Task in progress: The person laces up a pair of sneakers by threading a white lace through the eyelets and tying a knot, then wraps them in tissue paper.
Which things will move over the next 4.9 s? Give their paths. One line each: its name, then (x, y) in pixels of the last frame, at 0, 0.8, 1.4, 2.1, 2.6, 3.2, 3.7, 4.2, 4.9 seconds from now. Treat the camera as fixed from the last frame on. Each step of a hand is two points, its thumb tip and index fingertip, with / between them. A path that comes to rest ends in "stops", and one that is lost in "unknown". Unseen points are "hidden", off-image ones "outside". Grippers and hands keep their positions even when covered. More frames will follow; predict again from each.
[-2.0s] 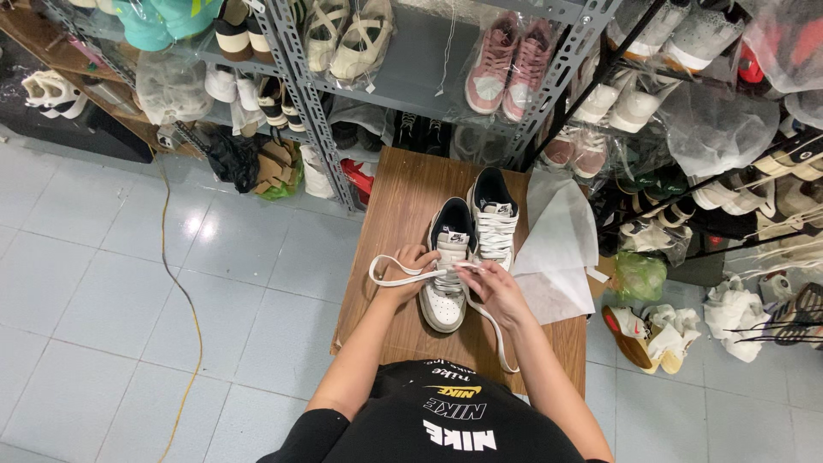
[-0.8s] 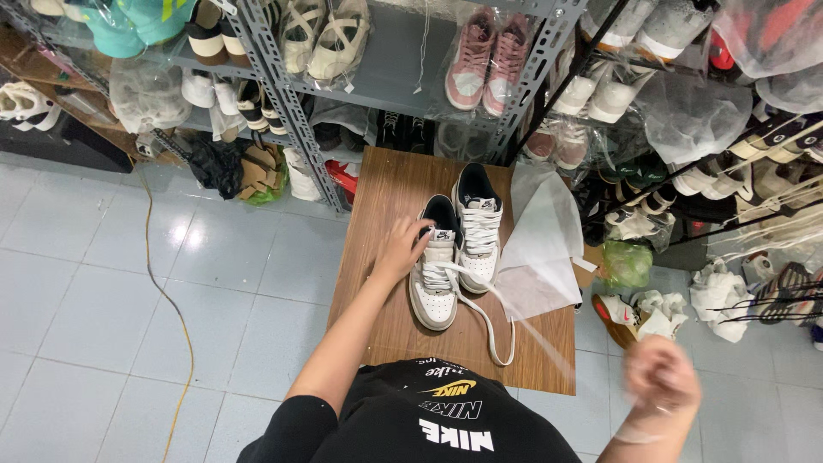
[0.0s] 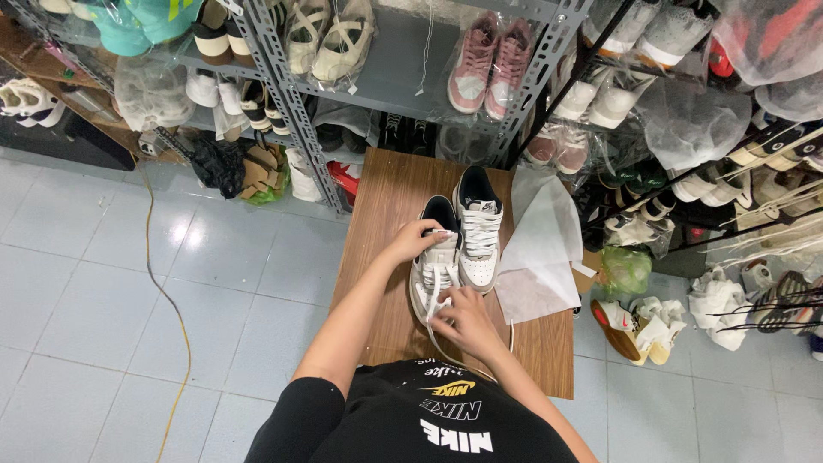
left hand: (446, 237)/(443, 234) (444, 237)/(440, 234) (445, 237)/(443, 233) (445, 238)/(441, 234) (444, 237)/(441, 234) (443, 236)/(440, 234) (441, 236)/(438, 232) (438, 261)/(428, 247) (351, 228)/(351, 229)
right hand: (432, 319)/(440, 313) (636, 304)/(629, 321) (769, 363)/(732, 330) (520, 259)/(514, 257) (453, 264)/(453, 260) (444, 263)/(449, 257) (448, 262)/(448, 255) (440, 237)/(443, 227) (442, 235)/(447, 229)

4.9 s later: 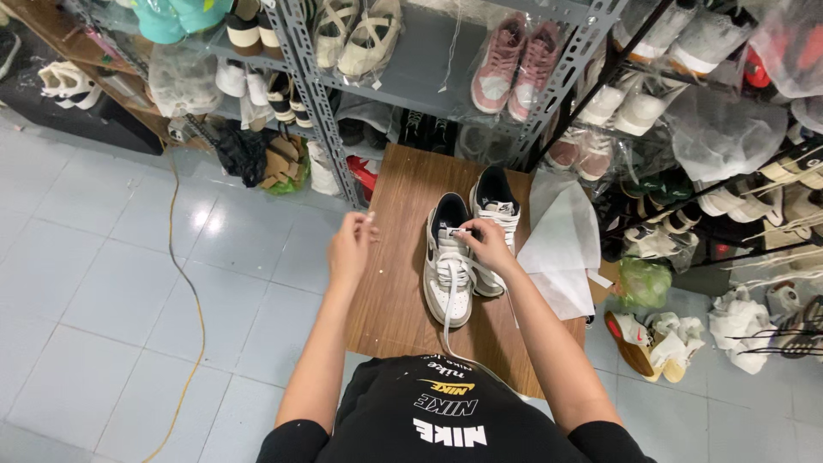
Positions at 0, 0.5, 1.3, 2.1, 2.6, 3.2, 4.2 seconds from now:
left hand: (371, 223)/(370, 224) (427, 251)/(430, 263) (203, 213)/(223, 212) (422, 241)/(418, 261) (426, 251)/(427, 267) (423, 258)/(423, 255) (436, 257)/(430, 254)
right hand: (459, 236)/(464, 230) (460, 239)/(463, 232) (457, 238)/(460, 231) (453, 266)/(460, 263) stops

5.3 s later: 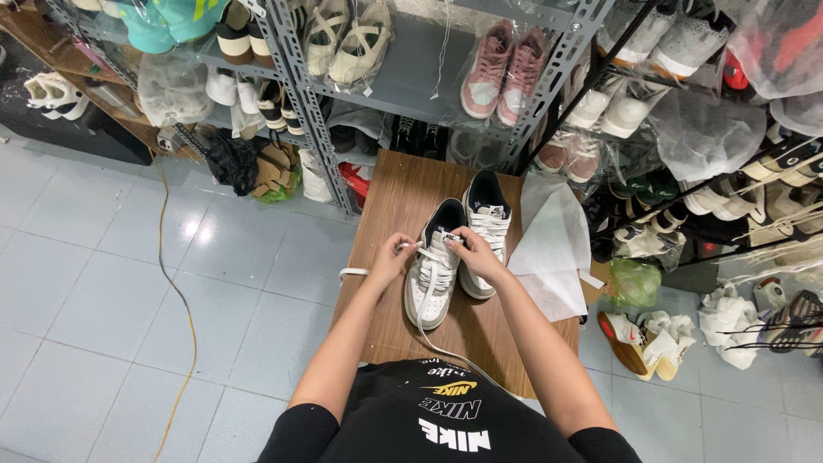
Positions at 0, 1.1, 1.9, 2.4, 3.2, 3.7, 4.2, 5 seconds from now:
left hand: (417, 245)/(415, 243) (425, 282)/(425, 268) (329, 237)/(330, 223) (228, 261)/(271, 272) (280, 216)/(284, 214) (408, 260)/(411, 255) (428, 260)/(426, 259) (434, 259)/(432, 258)
right hand: (447, 242)/(448, 239) (448, 242)/(447, 239) (446, 242)/(445, 238) (445, 242)/(444, 239) (444, 239)/(444, 239) (446, 242)/(445, 239) (446, 242)/(446, 240) (451, 237)/(461, 227)

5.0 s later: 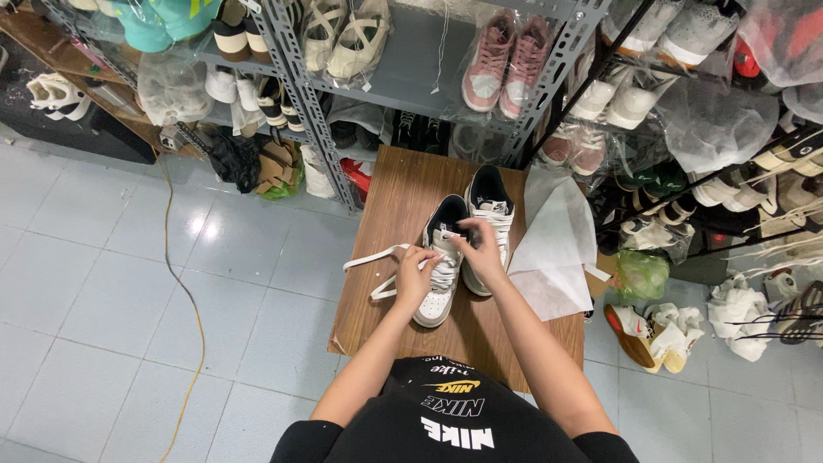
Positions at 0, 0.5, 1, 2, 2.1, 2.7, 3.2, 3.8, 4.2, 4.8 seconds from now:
left hand: (438, 258)/(436, 257) (437, 260)/(436, 258) (428, 252)/(426, 251) (426, 241)/(421, 221) (441, 244)/(439, 225) (446, 237)/(446, 228) (459, 239)/(462, 255) (409, 297)/(409, 295) (407, 276)/(410, 271) (448, 261)/(449, 257)
right hand: (455, 236)/(464, 226) (446, 267)/(452, 266) (471, 263)/(468, 264) (639, 270)/(649, 274) (574, 265)/(579, 259) (471, 264)/(477, 260) (511, 273)/(522, 281) (488, 267)/(484, 265) (481, 257)/(481, 257) (472, 261)/(472, 260)

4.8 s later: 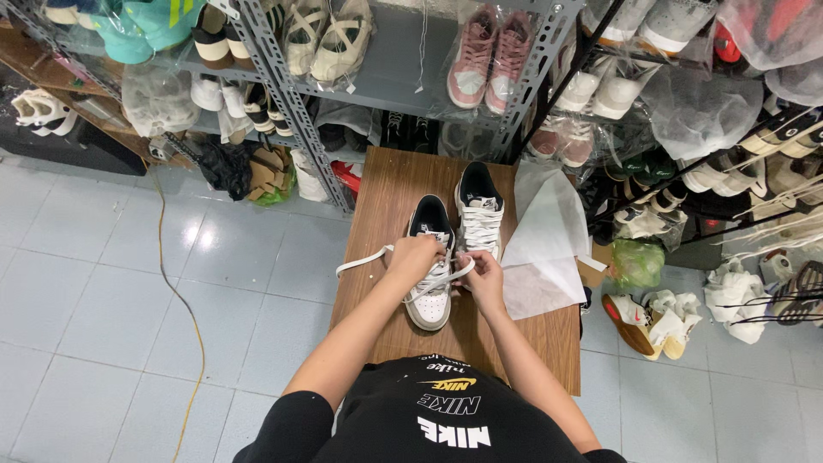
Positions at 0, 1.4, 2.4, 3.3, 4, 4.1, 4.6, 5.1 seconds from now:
white shoelace: (436, 274) (437, 276) (425, 263) (433, 261) (431, 264) (428, 265) (411, 264) (422, 271)
left hand: (439, 259)/(440, 255) (442, 258)/(441, 254) (286, 218)/(281, 224) (412, 257)/(410, 239) (359, 248)/(359, 240) (340, 242)/(339, 234) (281, 232)/(275, 218) (346, 250)/(348, 234)
right hand: (463, 258)/(463, 257) (454, 260)/(448, 244) (457, 260)/(450, 248) (532, 226)/(518, 234) (477, 333)/(487, 320) (459, 332)/(472, 314) (427, 278)/(430, 255) (464, 277)/(467, 287)

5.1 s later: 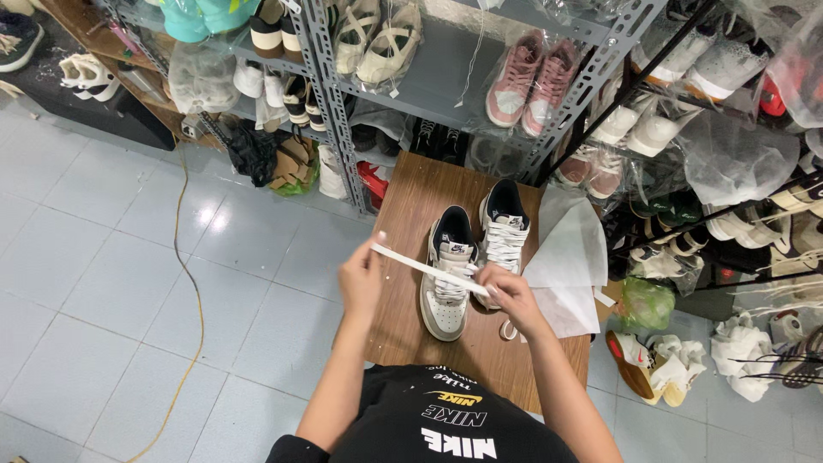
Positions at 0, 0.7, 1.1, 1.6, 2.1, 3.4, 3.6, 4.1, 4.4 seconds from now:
white shoelace: (447, 278) (448, 280) (448, 281) (445, 283) (443, 285) (464, 272) stops
left hand: (376, 247)/(380, 232) (428, 269)/(429, 264) (429, 265)/(429, 262) (432, 268)/(431, 265) (423, 262)/(420, 259) (441, 272)/(442, 255) (448, 250)/(443, 233) (456, 249)/(447, 245) (455, 248)/(446, 245)
right hand: (488, 290)/(489, 301) (419, 353)/(418, 339) (420, 336)/(414, 329) (448, 269)/(445, 260) (447, 273)/(446, 267) (692, 253)/(679, 265) (675, 267)/(658, 277) (491, 279)/(492, 262) (478, 267)/(482, 263)

